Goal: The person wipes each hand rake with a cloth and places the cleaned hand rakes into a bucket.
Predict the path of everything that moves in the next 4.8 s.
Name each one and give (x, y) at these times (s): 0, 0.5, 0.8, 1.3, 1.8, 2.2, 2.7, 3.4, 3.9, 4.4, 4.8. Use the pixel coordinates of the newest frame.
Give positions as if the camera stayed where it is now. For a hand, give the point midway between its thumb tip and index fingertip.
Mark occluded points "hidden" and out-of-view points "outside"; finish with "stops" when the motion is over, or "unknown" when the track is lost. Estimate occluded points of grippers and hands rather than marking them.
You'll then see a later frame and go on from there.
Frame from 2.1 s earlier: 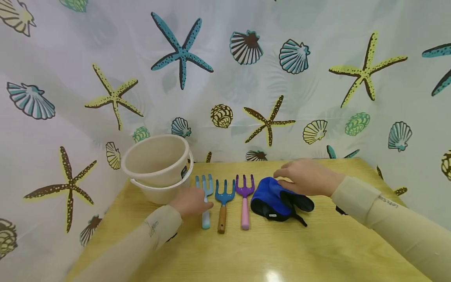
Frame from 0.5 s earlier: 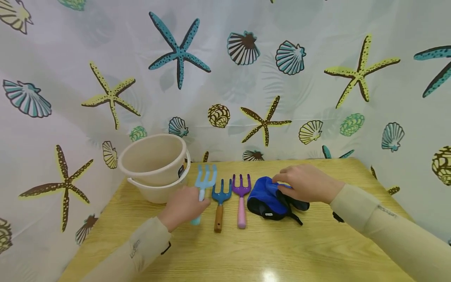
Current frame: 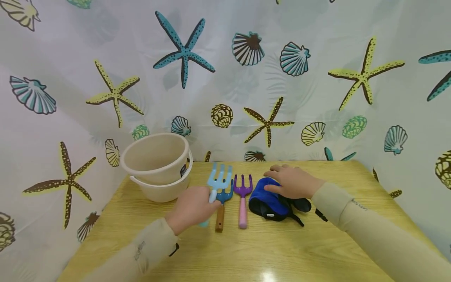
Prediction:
light blue hand rake: (214, 191) (216, 194) (215, 195) (216, 196) (219, 196) (224, 201) (236, 205) (238, 209) (236, 209) (230, 201) (232, 207)
blue and black glove: (273, 201) (266, 200) (268, 201) (267, 201) (269, 195) (271, 180) (252, 189) (249, 196) (246, 196) (251, 190) (247, 199)
left hand: (216, 202) (218, 204) (217, 205) (218, 206) (220, 206) (227, 207) (240, 207) (243, 210) (241, 210) (237, 205) (241, 207)
right hand: (264, 181) (264, 197) (268, 193) (268, 203) (270, 192) (269, 171) (251, 178) (243, 191) (245, 192) (250, 189) (246, 194)

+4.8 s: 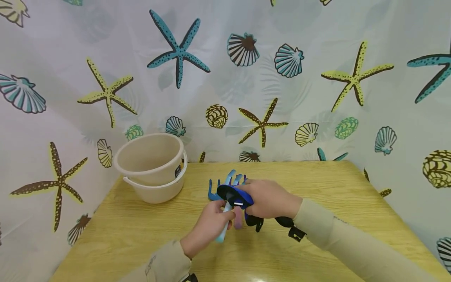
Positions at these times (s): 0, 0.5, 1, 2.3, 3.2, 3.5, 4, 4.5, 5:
light blue hand rake: (228, 208) (233, 208) (237, 208) (232, 200) (234, 210) (233, 206) (236, 209) (237, 210) (235, 207)
blue and black glove: (242, 199) (245, 195) (248, 191) (253, 184) (244, 197) (246, 189) (245, 185) (250, 197) (250, 192)
left hand: (237, 207) (240, 211) (245, 212) (240, 205) (243, 213) (241, 210) (245, 213) (244, 213) (241, 210)
right hand: (241, 194) (246, 192) (249, 187) (253, 183) (243, 194) (245, 188) (244, 177) (249, 192) (248, 184)

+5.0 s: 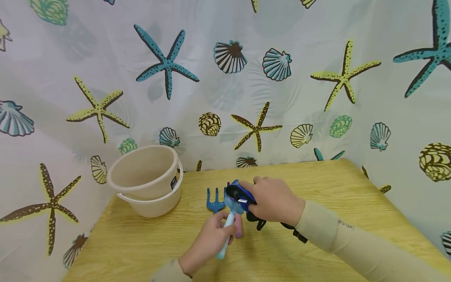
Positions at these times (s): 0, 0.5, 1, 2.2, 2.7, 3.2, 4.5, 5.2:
right hand: (244, 191) (240, 196) (243, 190) (243, 192) (238, 195) (244, 201) (247, 200) (244, 194)

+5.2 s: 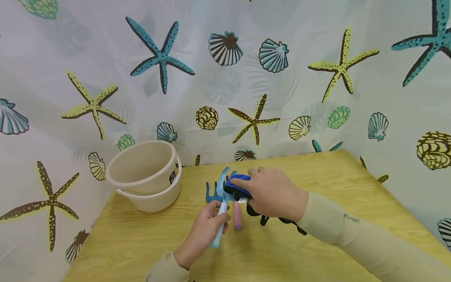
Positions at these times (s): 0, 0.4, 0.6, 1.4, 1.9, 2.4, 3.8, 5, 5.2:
light blue hand rake: (224, 204) (222, 203) (222, 203) (225, 203) (225, 204) (229, 209) stops
blue and black glove: (243, 189) (248, 193) (245, 181) (246, 187) (246, 191) (243, 196) (244, 196) (248, 202) (247, 195)
right hand: (241, 188) (246, 193) (244, 182) (245, 185) (241, 187) (240, 194) (239, 194) (243, 197) (244, 193)

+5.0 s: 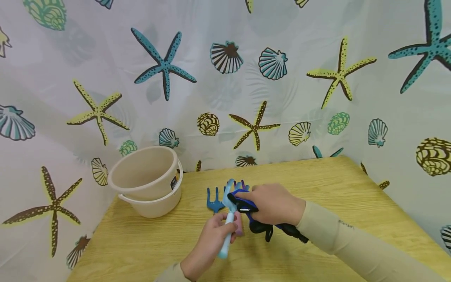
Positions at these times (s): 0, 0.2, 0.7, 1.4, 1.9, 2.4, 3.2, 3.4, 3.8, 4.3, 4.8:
blue and black glove: (249, 207) (247, 200) (246, 208) (247, 197) (251, 219) (253, 206) (256, 210) (254, 216) (254, 202) (250, 217) (251, 203)
right hand: (244, 202) (245, 198) (243, 206) (246, 195) (244, 213) (250, 203) (248, 204) (245, 208) (247, 196) (240, 210) (245, 196)

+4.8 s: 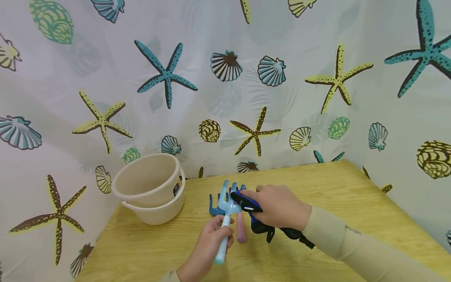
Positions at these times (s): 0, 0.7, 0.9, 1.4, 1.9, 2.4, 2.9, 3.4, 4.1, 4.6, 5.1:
light blue hand rake: (227, 217) (227, 217) (227, 217) (231, 221) (229, 222) (230, 220) (228, 224) (234, 222) (234, 222) (236, 220) (233, 226)
blue and black glove: (253, 208) (251, 214) (253, 203) (248, 205) (248, 221) (245, 206) (245, 223) (245, 204) (242, 212) (242, 202) (243, 218)
right hand: (247, 201) (243, 207) (246, 198) (244, 200) (238, 214) (240, 204) (235, 215) (239, 198) (237, 207) (242, 195) (239, 212)

